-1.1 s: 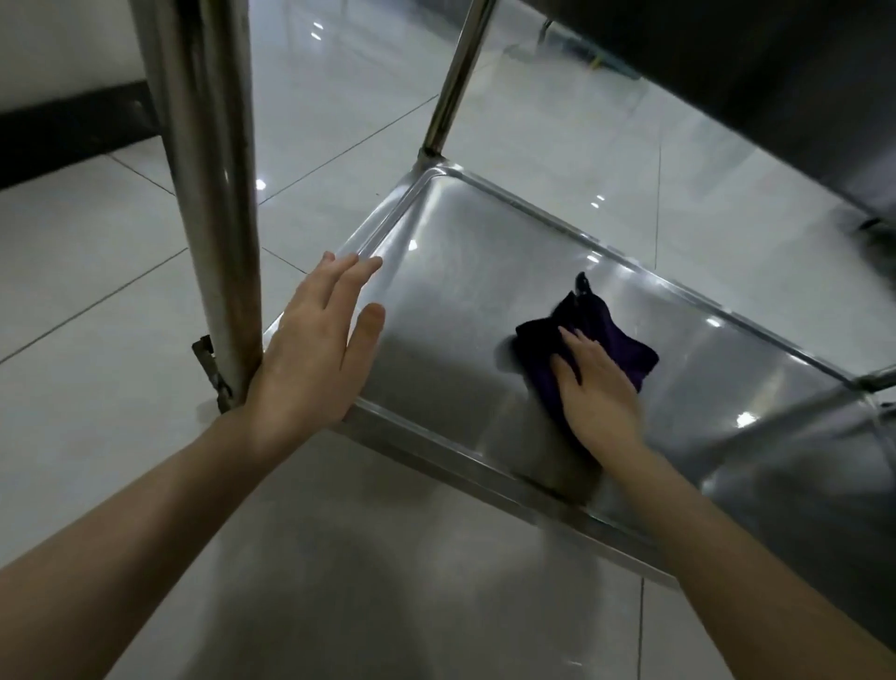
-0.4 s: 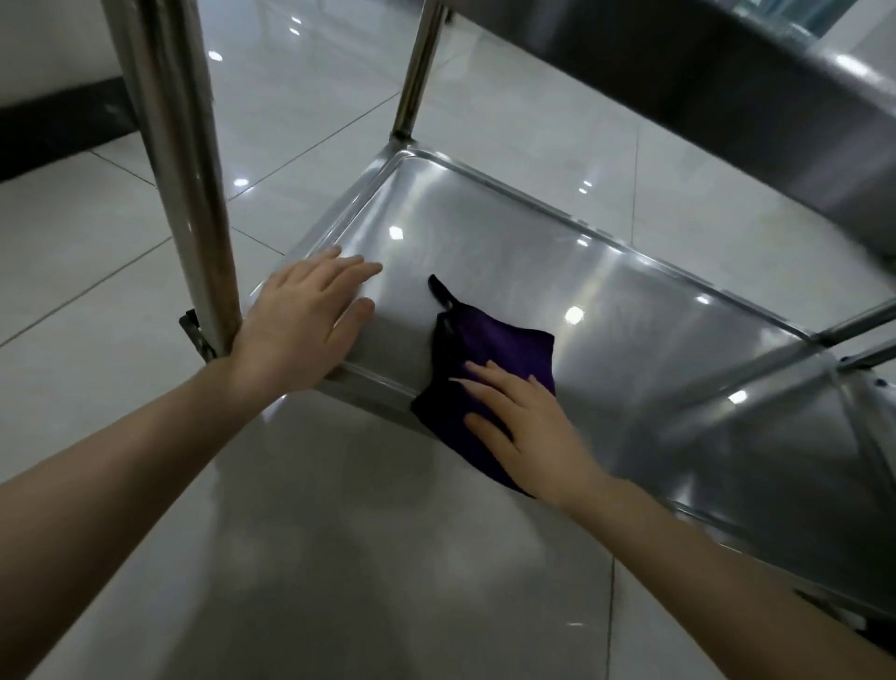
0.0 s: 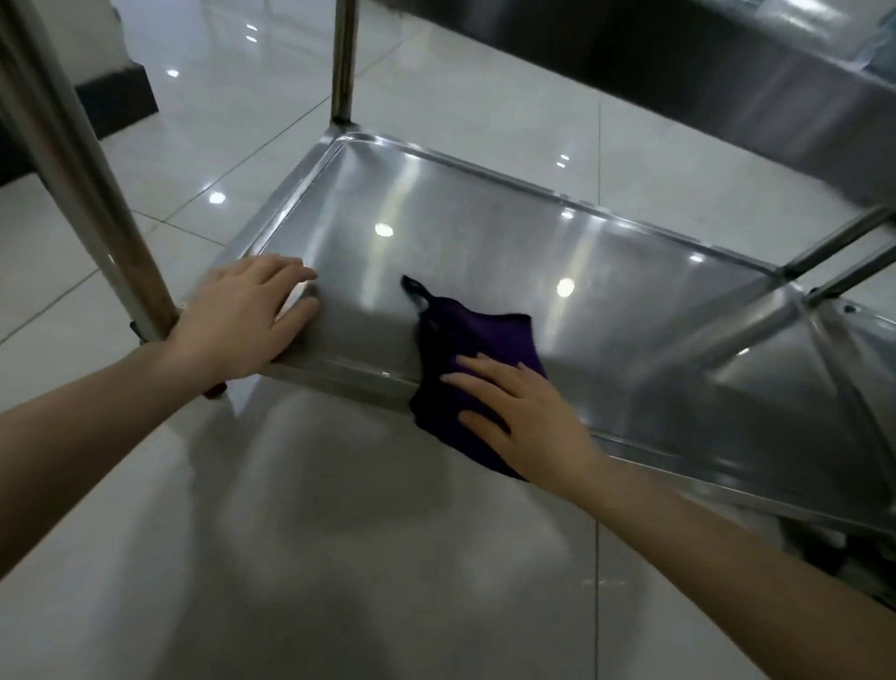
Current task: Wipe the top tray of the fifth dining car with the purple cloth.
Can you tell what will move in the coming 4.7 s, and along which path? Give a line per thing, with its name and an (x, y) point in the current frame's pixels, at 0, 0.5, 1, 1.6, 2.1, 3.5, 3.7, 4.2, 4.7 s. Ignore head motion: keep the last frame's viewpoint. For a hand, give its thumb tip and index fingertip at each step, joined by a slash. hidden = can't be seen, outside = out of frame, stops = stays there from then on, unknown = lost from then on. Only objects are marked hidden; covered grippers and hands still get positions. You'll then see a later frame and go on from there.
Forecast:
purple cloth: (473, 376) (608, 423) (686, 448) (731, 466) (830, 507) hidden hidden hidden hidden
left hand: (313, 294)/(312, 277) (479, 360)/(484, 341) (608, 420)/(619, 387) (630, 442)/(608, 416) (471, 456)/(494, 406) unknown
right hand: (461, 413)/(448, 376) (591, 451)/(587, 422) (660, 467)/(654, 437) (708, 467)/(699, 453) (793, 501)/(800, 482) unknown

